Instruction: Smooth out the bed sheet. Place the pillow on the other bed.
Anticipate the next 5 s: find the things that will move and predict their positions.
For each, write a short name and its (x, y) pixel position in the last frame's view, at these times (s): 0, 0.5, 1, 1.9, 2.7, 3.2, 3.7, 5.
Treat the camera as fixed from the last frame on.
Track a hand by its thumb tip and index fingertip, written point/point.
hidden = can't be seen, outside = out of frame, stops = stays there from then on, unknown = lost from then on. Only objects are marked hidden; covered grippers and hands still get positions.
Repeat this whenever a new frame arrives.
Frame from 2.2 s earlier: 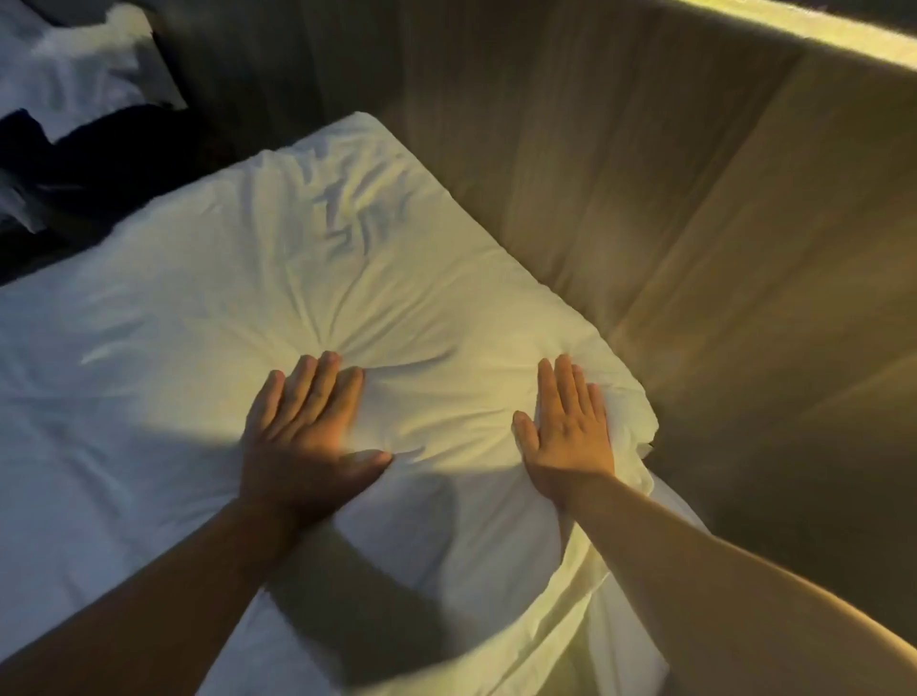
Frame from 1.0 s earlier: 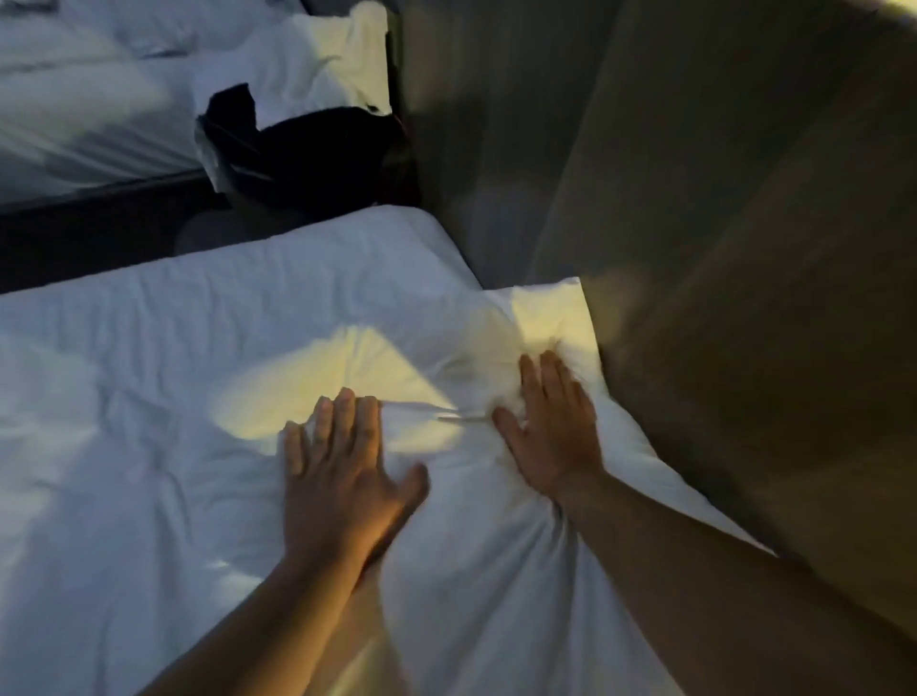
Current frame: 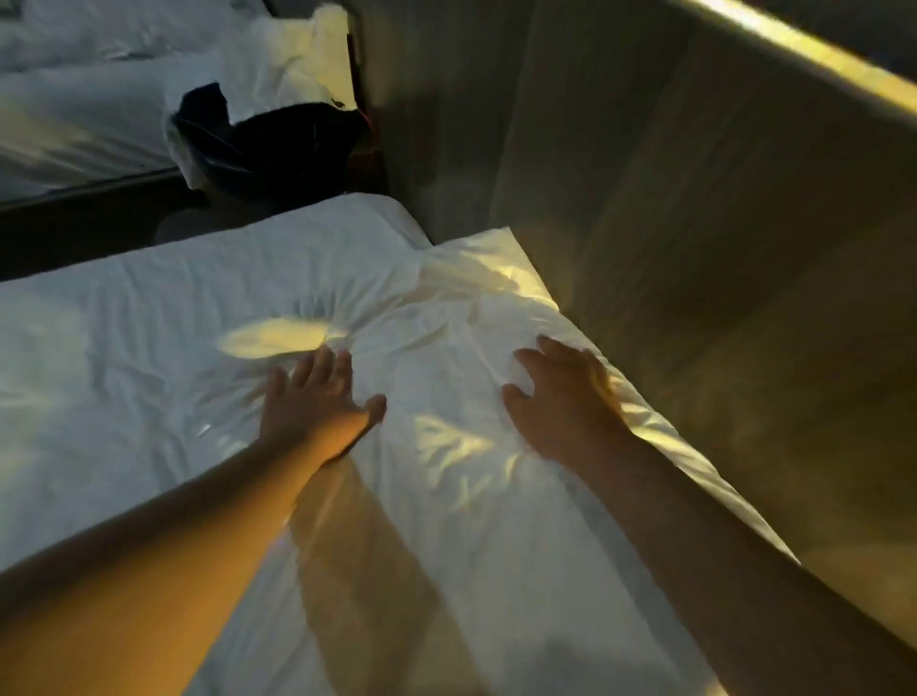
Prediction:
left hand: (379, 393)/(341, 350) (477, 674)/(422, 552) (490, 607)/(435, 522) outside unknown
right hand: (504, 385)/(516, 365) (627, 557)/(671, 502) (590, 528)/(624, 484) (625, 693)/(652, 614) unknown

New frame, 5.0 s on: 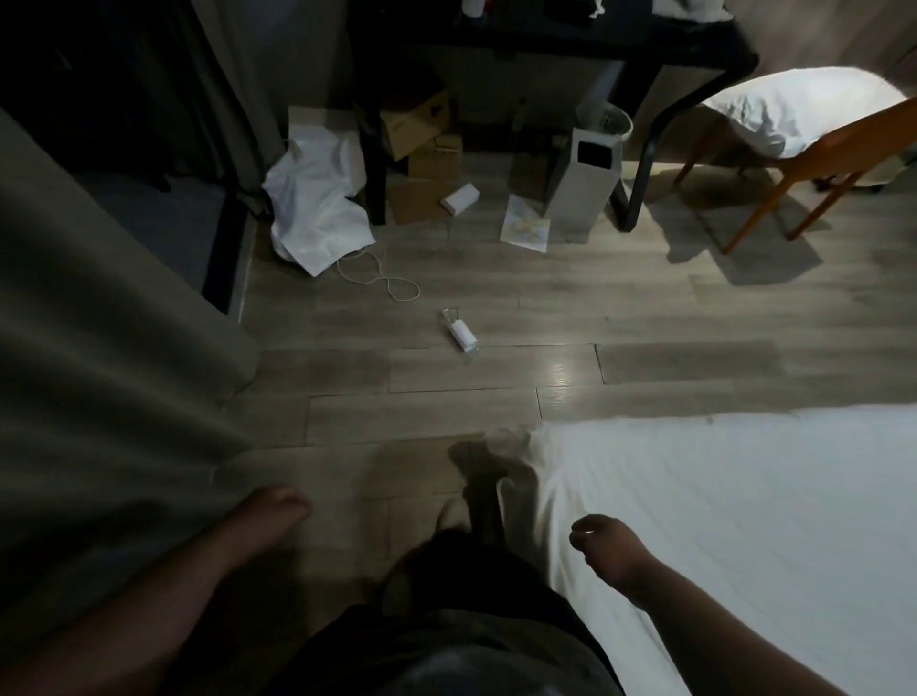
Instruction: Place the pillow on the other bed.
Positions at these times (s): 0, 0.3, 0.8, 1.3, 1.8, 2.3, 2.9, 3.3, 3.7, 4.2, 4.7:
left hand: (305, 513)/(306, 522) (353, 376)/(353, 380) (404, 209)/(403, 205) (488, 152)/(488, 149) (627, 133)/(625, 135) (746, 107)/(743, 106) (875, 153)/(865, 157) outside outside outside outside
right hand: (576, 541)/(571, 535) (552, 411)/(549, 412) (559, 263)/(561, 271) (594, 220)/(593, 233) (697, 230)/(692, 244) (775, 196)/(769, 207) (900, 228)/(890, 238) outside outside outside outside

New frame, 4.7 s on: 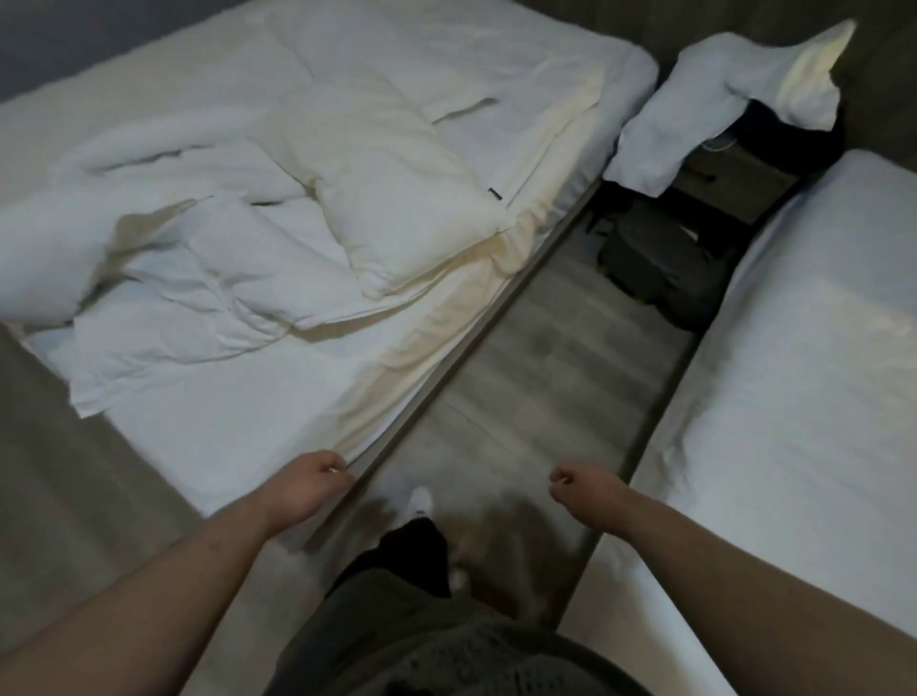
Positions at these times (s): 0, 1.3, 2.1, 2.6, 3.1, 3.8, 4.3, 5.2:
white pillow with black tag: (381, 187) (381, 187) (399, 172) (505, 115) (712, 119) (835, 130) (909, 132) outside
left hand: (353, 476)/(350, 478) (396, 203)/(383, 211) (358, 119)/(347, 144) (473, 57)/(462, 64) (713, 33)/(706, 25) (857, 56)/(854, 48) outside outside
right hand: (556, 487)/(556, 490) (513, 183)/(512, 190) (422, 115)/(435, 130) (553, 63)/(560, 71) (808, 81)/(822, 90) outside outside outside

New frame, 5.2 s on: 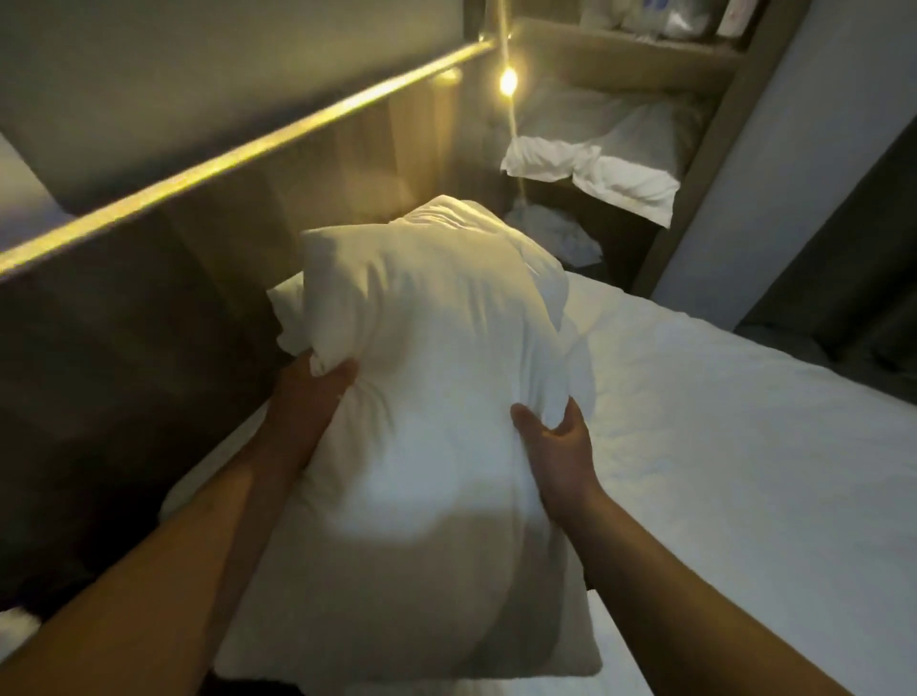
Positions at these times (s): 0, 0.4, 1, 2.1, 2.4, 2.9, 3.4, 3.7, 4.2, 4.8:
white pillow with black tag: (423, 445) (425, 308) (407, 294) (400, 282) (393, 276) (383, 267) (383, 267) (383, 267) hidden hidden
left hand: (355, 363)/(349, 351) (385, 202)/(377, 205) (385, 243)/(368, 231) (386, 246)/(362, 220) (368, 263)/(356, 245) (374, 457)/(381, 454) (367, 650)/(374, 626) outside outside outside
right hand: (517, 404)/(534, 386) (491, 282)/(509, 269) (444, 286)/(494, 279) (438, 281)/(463, 276) (454, 326)/(461, 322) (468, 486)/(474, 481) outside outside outside outside

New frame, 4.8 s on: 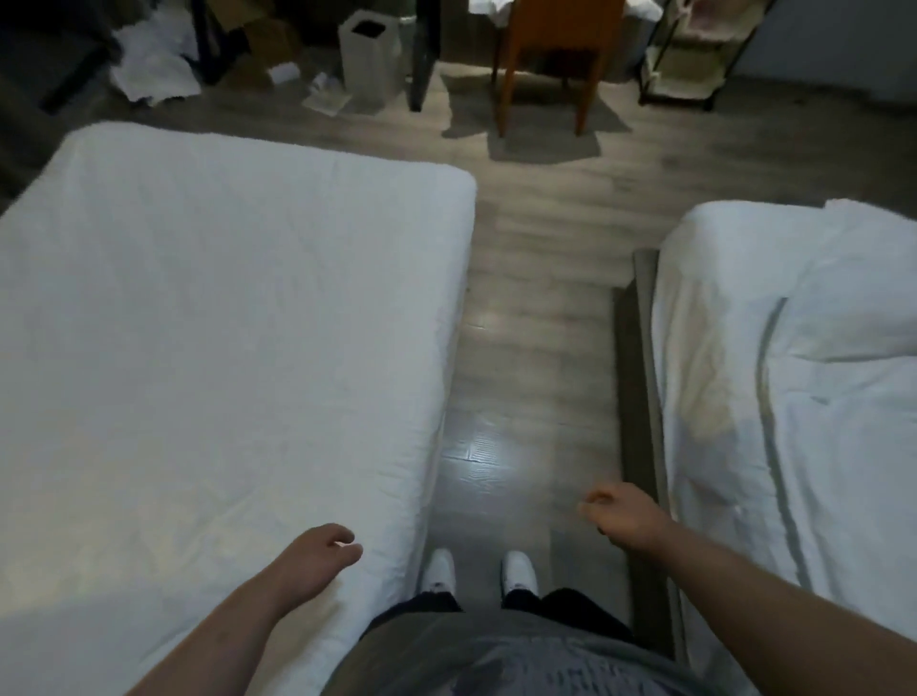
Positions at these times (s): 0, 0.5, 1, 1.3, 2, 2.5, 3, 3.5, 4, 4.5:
left hand: (357, 547)/(352, 539) (467, 452)/(461, 450) (578, 362)/(569, 358) (616, 347)/(608, 345) (694, 234)/(690, 235) (771, 221)/(766, 225) (844, 248)/(836, 254) outside outside outside
right hand: (583, 512)/(593, 526) (675, 550)/(675, 560) (761, 504)/(758, 511) (794, 482)/(792, 491) (811, 348)/(812, 353) (855, 331)/(852, 344) (891, 353)/(885, 371) outside outside outside

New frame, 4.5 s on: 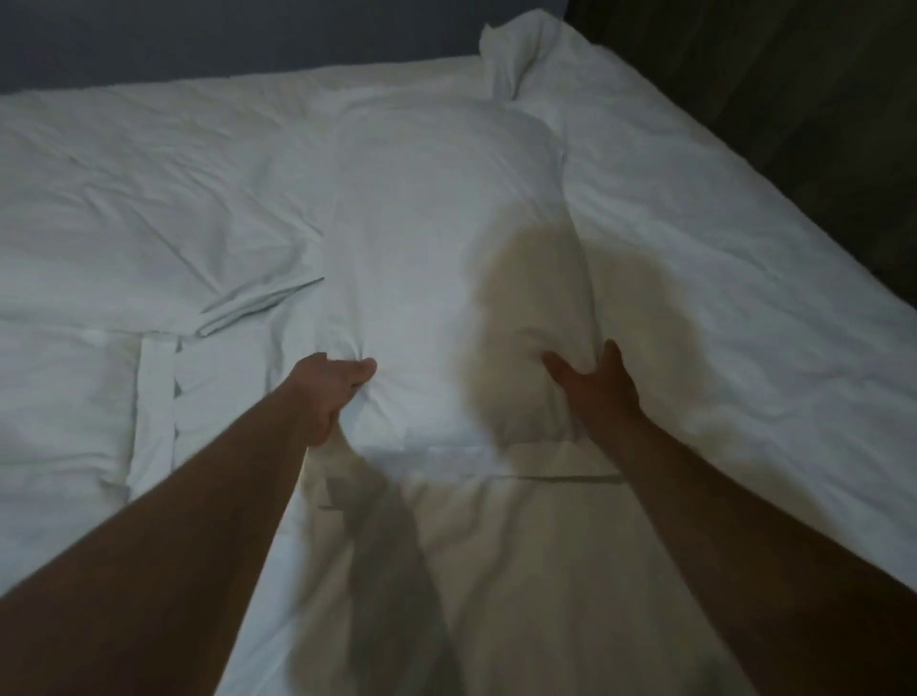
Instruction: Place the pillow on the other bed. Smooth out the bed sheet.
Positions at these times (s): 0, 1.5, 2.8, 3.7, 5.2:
white pillow with flat border: (458, 287) outside hidden hidden hidden
left hand: (377, 360)/(353, 368) outside unknown

